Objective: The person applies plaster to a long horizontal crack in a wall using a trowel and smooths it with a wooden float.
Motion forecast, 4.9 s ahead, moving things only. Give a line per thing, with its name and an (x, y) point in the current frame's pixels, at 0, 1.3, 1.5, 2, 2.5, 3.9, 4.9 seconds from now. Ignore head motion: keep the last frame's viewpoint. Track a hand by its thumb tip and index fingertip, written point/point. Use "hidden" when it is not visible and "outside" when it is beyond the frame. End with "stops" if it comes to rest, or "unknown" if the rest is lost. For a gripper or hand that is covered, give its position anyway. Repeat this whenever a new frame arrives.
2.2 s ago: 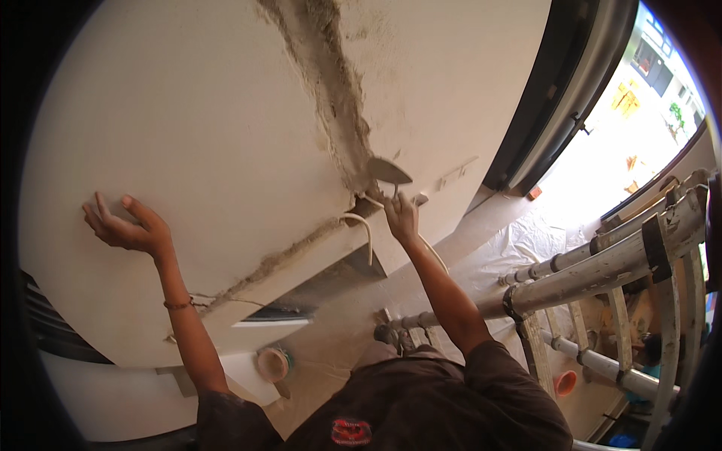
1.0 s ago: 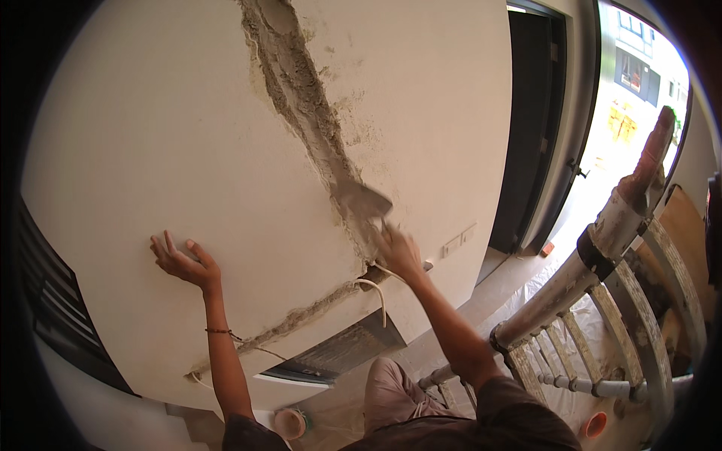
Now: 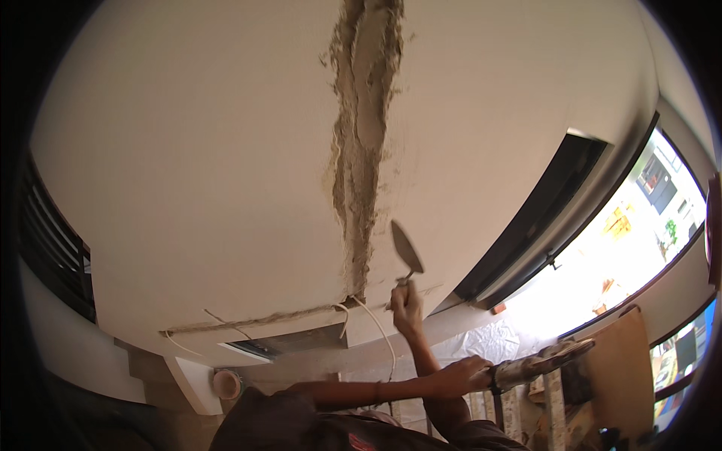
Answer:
metal trowel with wooden handle: (408, 254) (392, 205) (379, 129) (378, 221) (380, 211) (403, 217) (374, 250)
left hand: (487, 378)/(492, 367) (267, 368)/(278, 367) (267, 374)/(277, 373) (253, 378)/(263, 376) (233, 366)/(243, 362) (238, 375)/(248, 372) (239, 395)/(249, 393)
right hand: (395, 287)/(395, 286) (412, 230)/(422, 224) (398, 192)/(410, 189) (397, 240)/(406, 236) (389, 242)/(396, 234) (398, 244)/(404, 238) (381, 270)/(387, 267)

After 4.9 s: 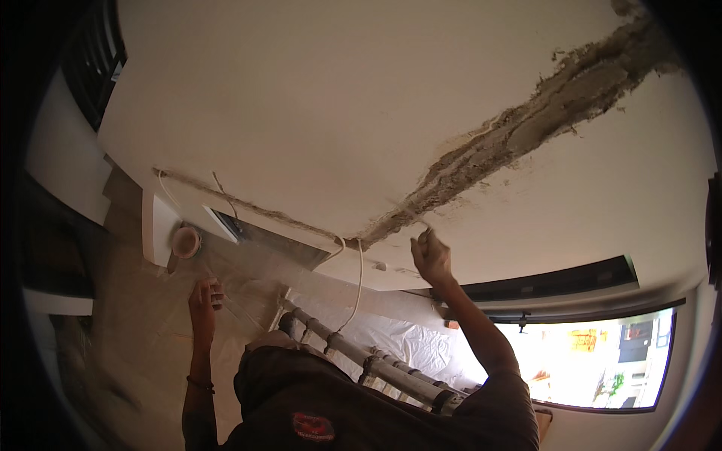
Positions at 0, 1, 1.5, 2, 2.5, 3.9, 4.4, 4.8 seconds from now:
metal trowel with wooden handle: (420, 221) (374, 196) (386, 162) (434, 103) (396, 168) (304, 238) (281, 294) (324, 274)
left hand: (206, 280)/(216, 280) (321, 230)/(319, 204) (322, 207)/(320, 181) (349, 171)/(344, 145) (331, 194)/(322, 170) (297, 252)/(292, 231) (521, 111)/(570, 96) unknown
right hand: (413, 242)/(420, 243) (345, 196)/(332, 203) (358, 176)/(338, 185) (388, 142)/(363, 147) (364, 169)/(340, 171) (307, 239)/(295, 238) (304, 301)/(295, 304) (320, 285)/(312, 286)

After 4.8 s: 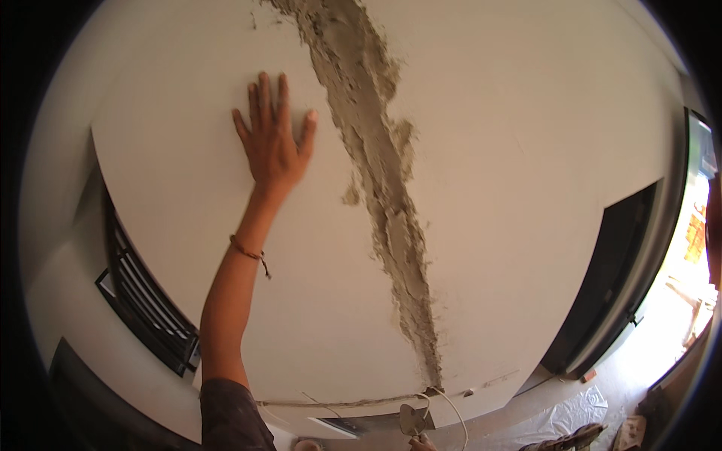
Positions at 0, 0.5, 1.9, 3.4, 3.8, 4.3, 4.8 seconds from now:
metal trowel with wooden handle: (411, 423) hidden (297, 13) (254, 72) (272, 15) (270, 14) (261, 21)
left hand: (313, 112)/(285, 75) (311, 138)/(322, 95) (197, 50)/(186, 34) unknown
right hand: (410, 431)/(407, 435) (417, 424)/(410, 425) (345, 14)/(377, 4) (305, 23)/(341, 11) (313, 15)/(342, 4) (310, 9)/outside (308, 5)/outside

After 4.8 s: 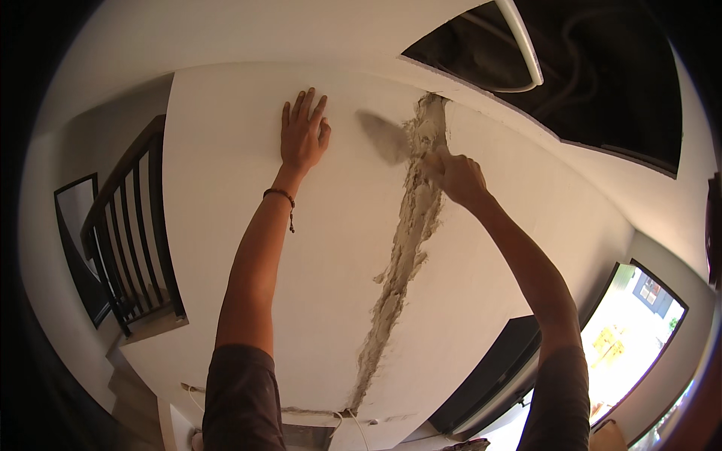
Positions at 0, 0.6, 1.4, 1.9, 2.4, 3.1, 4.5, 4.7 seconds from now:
metal trowel with wooden handle: (389, 141) (420, 100) (486, 142) (466, 150) (496, 164) (464, 155) (446, 139) (445, 139)
right hand: (426, 165)/(440, 160) (453, 133)/(463, 124) (481, 186)/(488, 190) (468, 182)/(473, 191) (479, 190)/(474, 190) (447, 176)/(436, 178) (424, 147)/(417, 154) (424, 148)/(416, 157)

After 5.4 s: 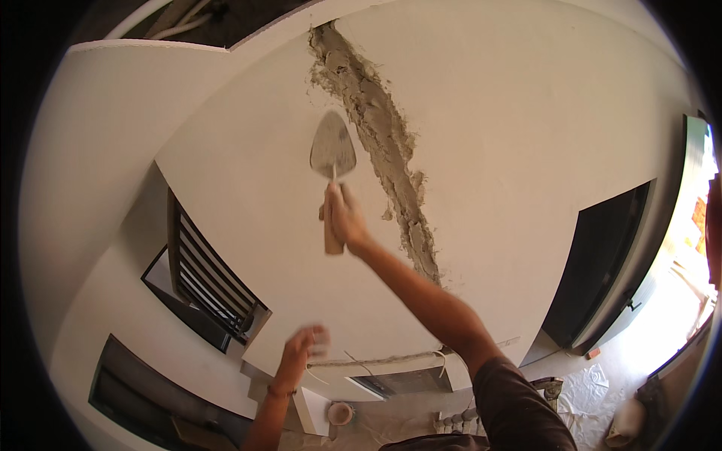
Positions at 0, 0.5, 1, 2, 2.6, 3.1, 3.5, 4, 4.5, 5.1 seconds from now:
metal trowel with wooden handle: (333, 152) (340, 152) (352, 38) (384, 44) (373, 59) (369, 39) (423, 181) (411, 134) (389, 84) (408, 105)
left hand: (307, 335)/(318, 328) (391, 246)/(386, 232) (329, 39)/(320, 28) (361, 51)/(360, 40) (352, 64)/(349, 50) (347, 46)/(350, 28) (387, 176)/(401, 159) (381, 130)/(387, 113) (355, 82)/(358, 66) (368, 104)/(381, 87)
right hand: (327, 185)/(321, 197) (360, 187)/(368, 188) (378, 45)/(398, 40) (412, 65)/(426, 60) (399, 79)/(414, 75) (396, 63)/(411, 61) (441, 190)/(453, 182) (429, 149)/(442, 146) (407, 105)/(423, 104) (426, 137)/(440, 132)

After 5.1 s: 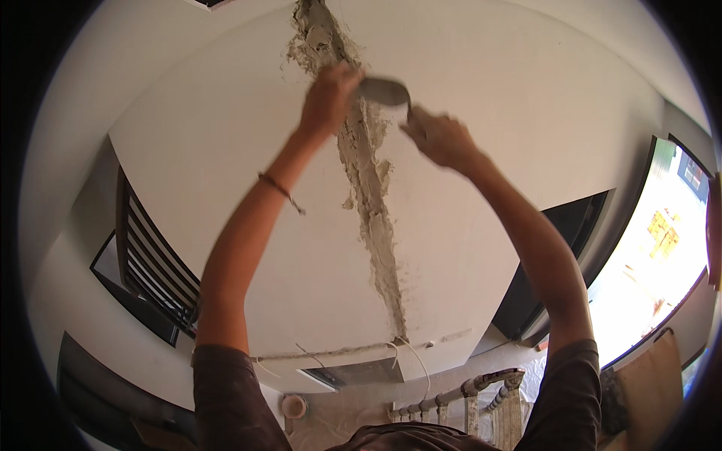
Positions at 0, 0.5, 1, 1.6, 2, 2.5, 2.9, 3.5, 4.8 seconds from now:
metal trowel with wooden handle: (388, 92) (392, 160) (399, 121) (404, 214) (400, 198) (394, 187) (405, 214) (404, 219) (402, 245)
left hand: (345, 86)/(362, 70) (362, 152)/(375, 138) (369, 119)/(380, 105) (375, 202)/(384, 196) (366, 195)/(380, 187) (283, 120)/(277, 102) (248, 115)/(238, 93) (244, 113)/(230, 91) (248, 115)/(236, 95)
right hand: (402, 127)/(416, 123) (405, 191)/(416, 188) (410, 160)/(422, 161) (415, 229)/(424, 228) (405, 229)/(415, 225) (404, 225)/(413, 221) (413, 245)/(422, 246) (408, 257)/(416, 252) (412, 276)/(419, 271)

